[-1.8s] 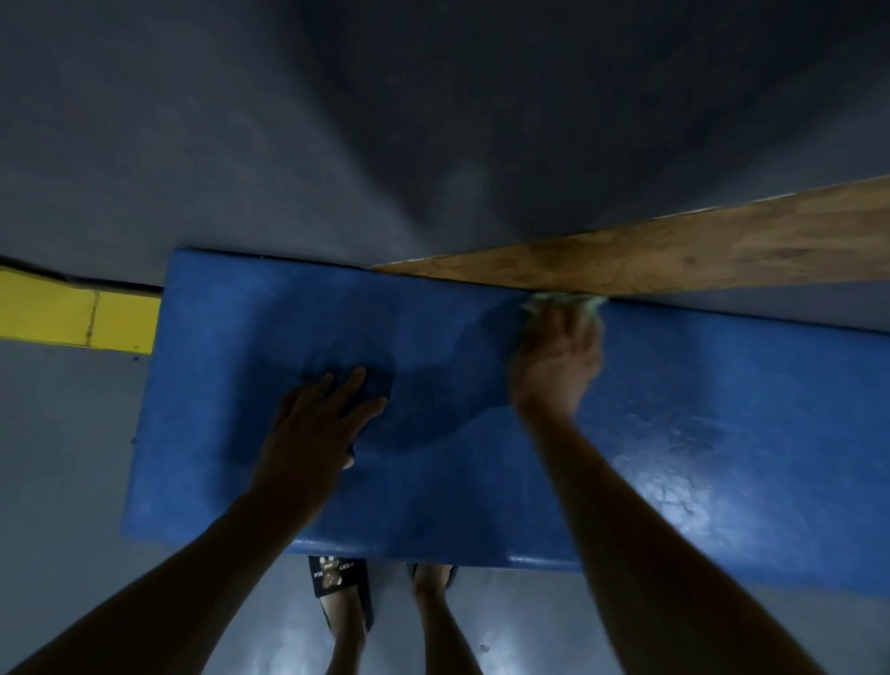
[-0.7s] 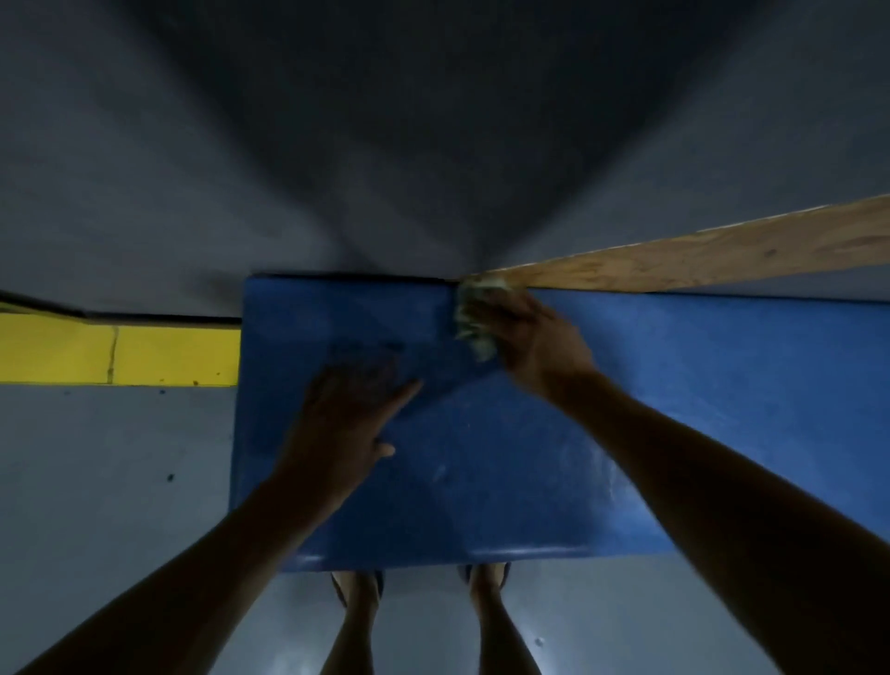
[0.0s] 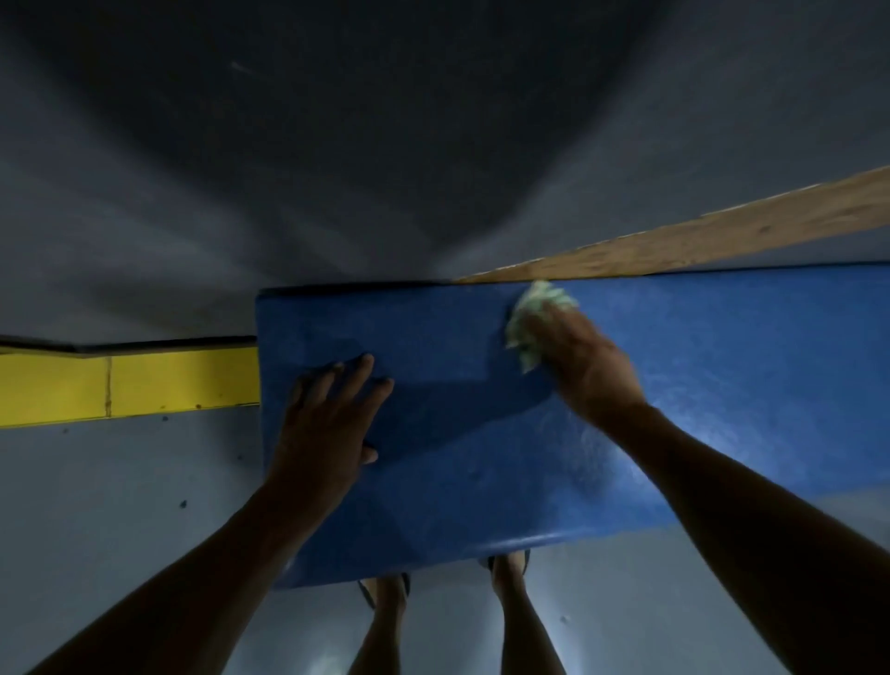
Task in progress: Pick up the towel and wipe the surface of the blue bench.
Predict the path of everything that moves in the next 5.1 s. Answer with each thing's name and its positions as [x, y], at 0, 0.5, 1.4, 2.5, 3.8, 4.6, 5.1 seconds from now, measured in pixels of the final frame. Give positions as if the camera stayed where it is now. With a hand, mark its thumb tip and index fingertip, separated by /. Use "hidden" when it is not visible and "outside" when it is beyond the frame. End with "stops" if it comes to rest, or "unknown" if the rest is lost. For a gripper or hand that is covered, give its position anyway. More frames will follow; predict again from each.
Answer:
light green towel: [537, 322] [481, 391] [498, 399] [566, 449] [541, 532] [438, 569] [422, 545]
left hand: [369, 469]/[380, 387] [368, 473]/[379, 388] [367, 468]/[378, 388] [355, 500]/[367, 448] [357, 526]/[370, 469] [352, 508]/[363, 457] [284, 527]/[298, 475]
right hand: [554, 355]/[534, 319] [523, 416]/[478, 390] [476, 452]/[482, 400] [541, 497]/[542, 448] [524, 582]/[528, 522] [439, 599]/[450, 544] [398, 591]/[413, 543]

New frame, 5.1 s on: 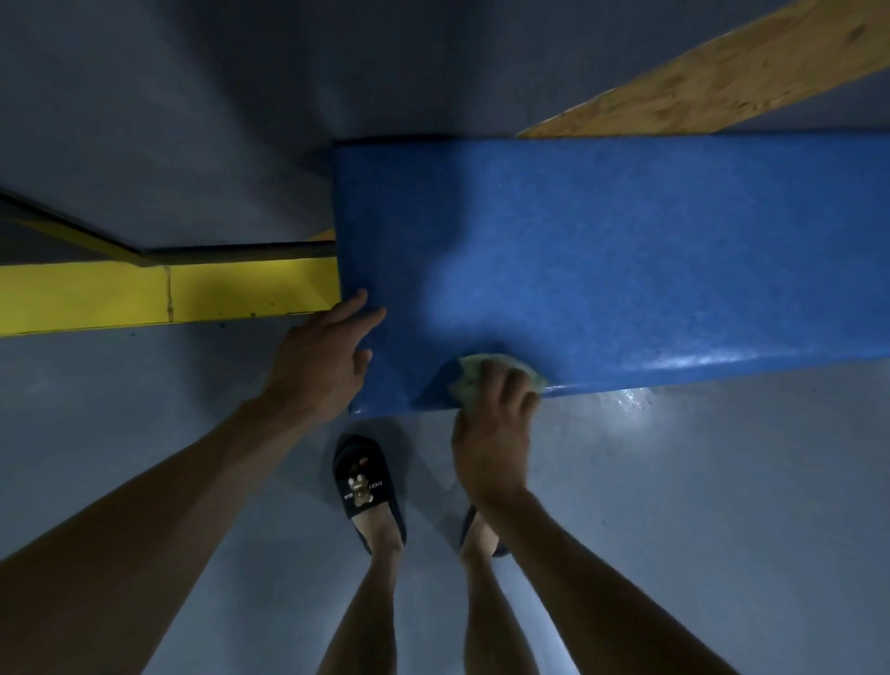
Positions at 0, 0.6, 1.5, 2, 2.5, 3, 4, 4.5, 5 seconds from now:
light green towel: [492, 374] [481, 352] [579, 265] [548, 211] [512, 161] [433, 171] [485, 134] [430, 158] [399, 229]
left hand: [367, 347]/[377, 302] [368, 348]/[381, 303] [357, 344]/[383, 298] [345, 306]/[376, 288] [349, 294]/[372, 279] [349, 280]/[371, 274] [349, 297]/[374, 270] [340, 297]/[368, 263] [341, 293]/[371, 271]
right hand: [471, 417]/[485, 371] [462, 399]/[461, 351] [563, 294]/[578, 259] [544, 247]/[545, 205] [533, 193]/[520, 153] [462, 206]/[435, 163] [468, 162]/[481, 142] [445, 191]/[430, 158] [420, 243]/[398, 224]

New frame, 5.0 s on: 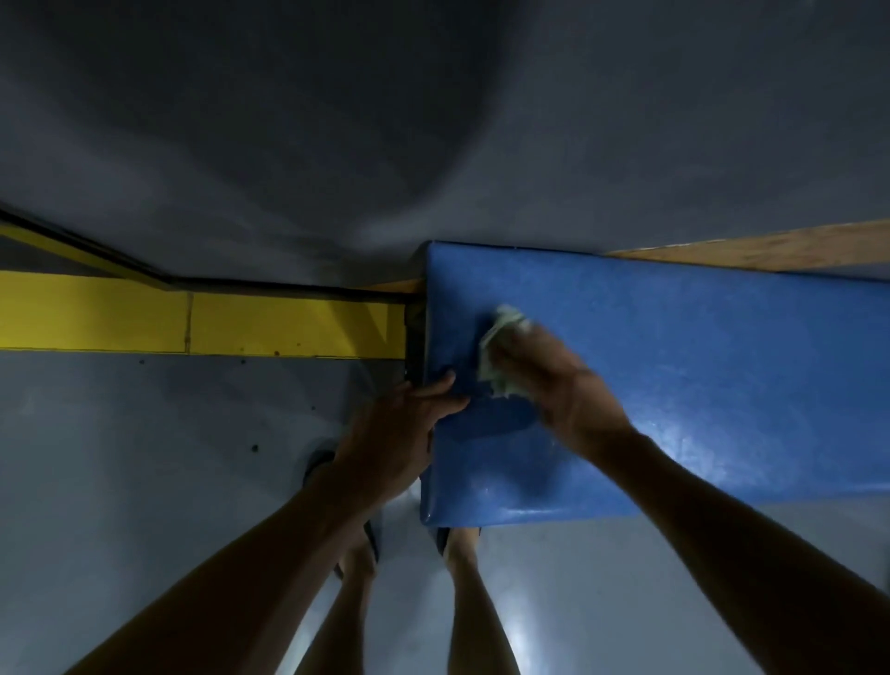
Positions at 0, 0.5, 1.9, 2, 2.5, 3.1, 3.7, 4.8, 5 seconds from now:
light green towel: [502, 348] [515, 367] [525, 465] [453, 478] [497, 484] [415, 505] [422, 470] [421, 491] [485, 482]
left hand: [448, 418]/[474, 392] [439, 435]/[470, 395] [397, 503]/[427, 455] [393, 515]/[422, 470] [345, 538]/[371, 494] [305, 524]/[332, 475] [294, 488]/[324, 446] [309, 486]/[348, 450] [350, 461]/[382, 420]
right hand: [524, 368]/[501, 342] [536, 405]/[514, 370] [515, 516]/[512, 461] [455, 537]/[433, 491] [518, 544]/[490, 493] [452, 513]/[415, 511] [435, 522]/[439, 511] [432, 532]/[402, 520] [510, 481]/[481, 470]

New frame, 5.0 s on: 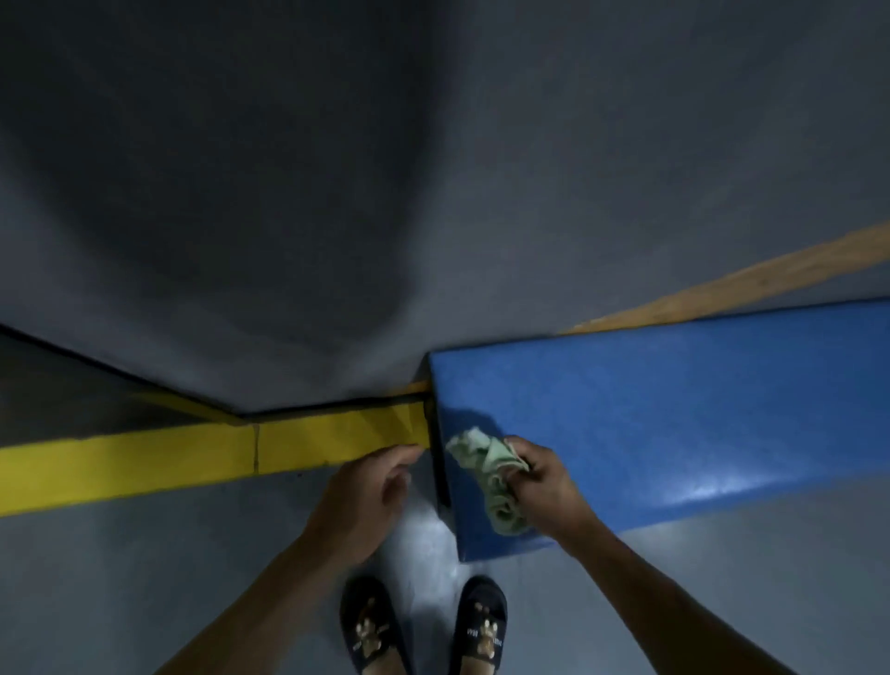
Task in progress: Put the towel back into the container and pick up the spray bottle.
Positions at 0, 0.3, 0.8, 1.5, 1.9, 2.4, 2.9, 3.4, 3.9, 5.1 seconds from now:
light green towel: [491, 476] [799, 400] hidden hidden hidden hidden hidden outside outside outside
left hand: [407, 472]/[422, 447] [685, 366]/[634, 312] unknown
right hand: [508, 474]/[486, 467] [778, 376]/[745, 336] unknown

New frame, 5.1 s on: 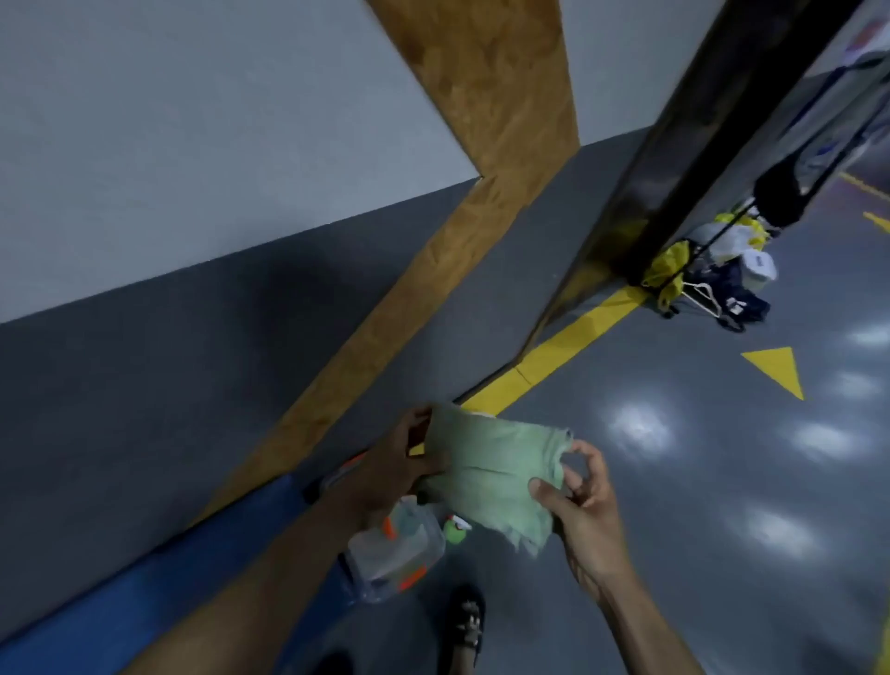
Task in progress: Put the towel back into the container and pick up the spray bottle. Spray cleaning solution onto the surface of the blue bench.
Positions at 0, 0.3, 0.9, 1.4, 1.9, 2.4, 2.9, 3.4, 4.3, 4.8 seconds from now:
light green towel: [494, 473] [478, 421] [434, 567] [439, 573] [373, 555] stops
teal spray bottle with grey nozzle: [404, 513] [404, 513] [404, 513] [404, 513] [404, 513] [400, 526] [381, 550] [379, 508] [405, 553] [348, 609]
left hand: [452, 455]/[445, 404] [444, 418]/[439, 373] [388, 560]/[414, 534] [376, 594]/[392, 569] [363, 592]/[376, 575] [366, 571]/[374, 562] [367, 520]/[363, 522] [362, 477]/[359, 478] [313, 512]/[323, 552] [164, 639]/outside
right hand: [531, 485]/[555, 451] [522, 419]/[524, 376] [452, 544]/[443, 526] [429, 554]/[422, 540] [418, 537]/[429, 525] [399, 518]/[402, 518] [380, 538]/[376, 530] [362, 515]/[338, 485] [368, 546]/[372, 579] [289, 636]/[268, 667]

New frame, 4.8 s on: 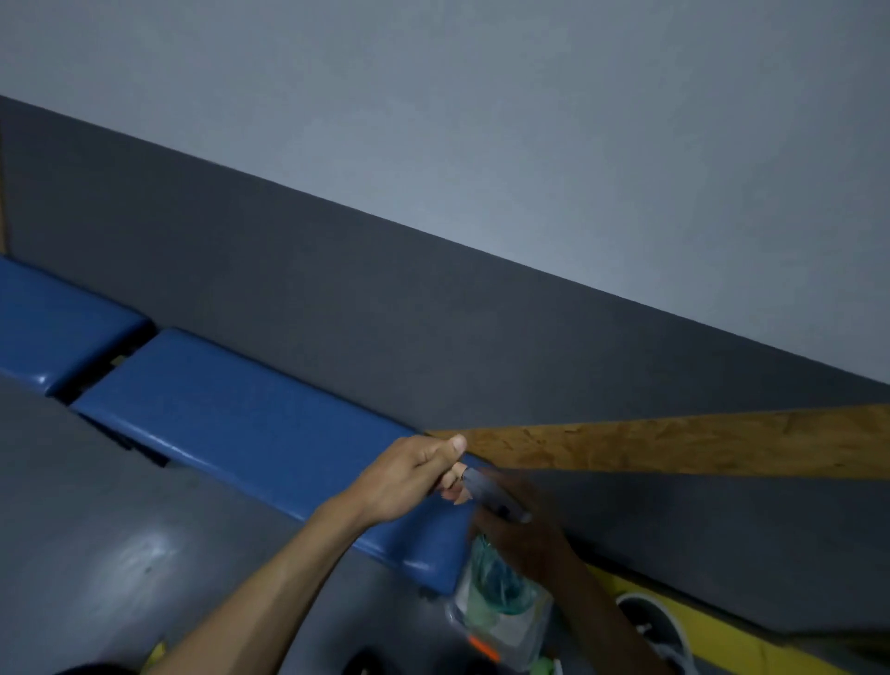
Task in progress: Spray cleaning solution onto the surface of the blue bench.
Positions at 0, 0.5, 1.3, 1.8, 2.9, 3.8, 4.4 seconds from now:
teal spray bottle with grey nozzle: [499, 557] [535, 640] [538, 612] [546, 559] [471, 598] [457, 496] [427, 535]
left hand: [464, 433]/[444, 488] [386, 544]/[390, 588] [377, 617]/[394, 621] [368, 613]/[386, 618] [291, 552]/[305, 562] [278, 491]/[290, 497] [265, 508]/[281, 512]
right hand: [478, 515]/[465, 510] [493, 584]/[494, 589] [511, 567]/[507, 560] [527, 507]/[525, 509] [440, 550]/[442, 551] [436, 452]/[435, 457] [395, 495]/[397, 498]

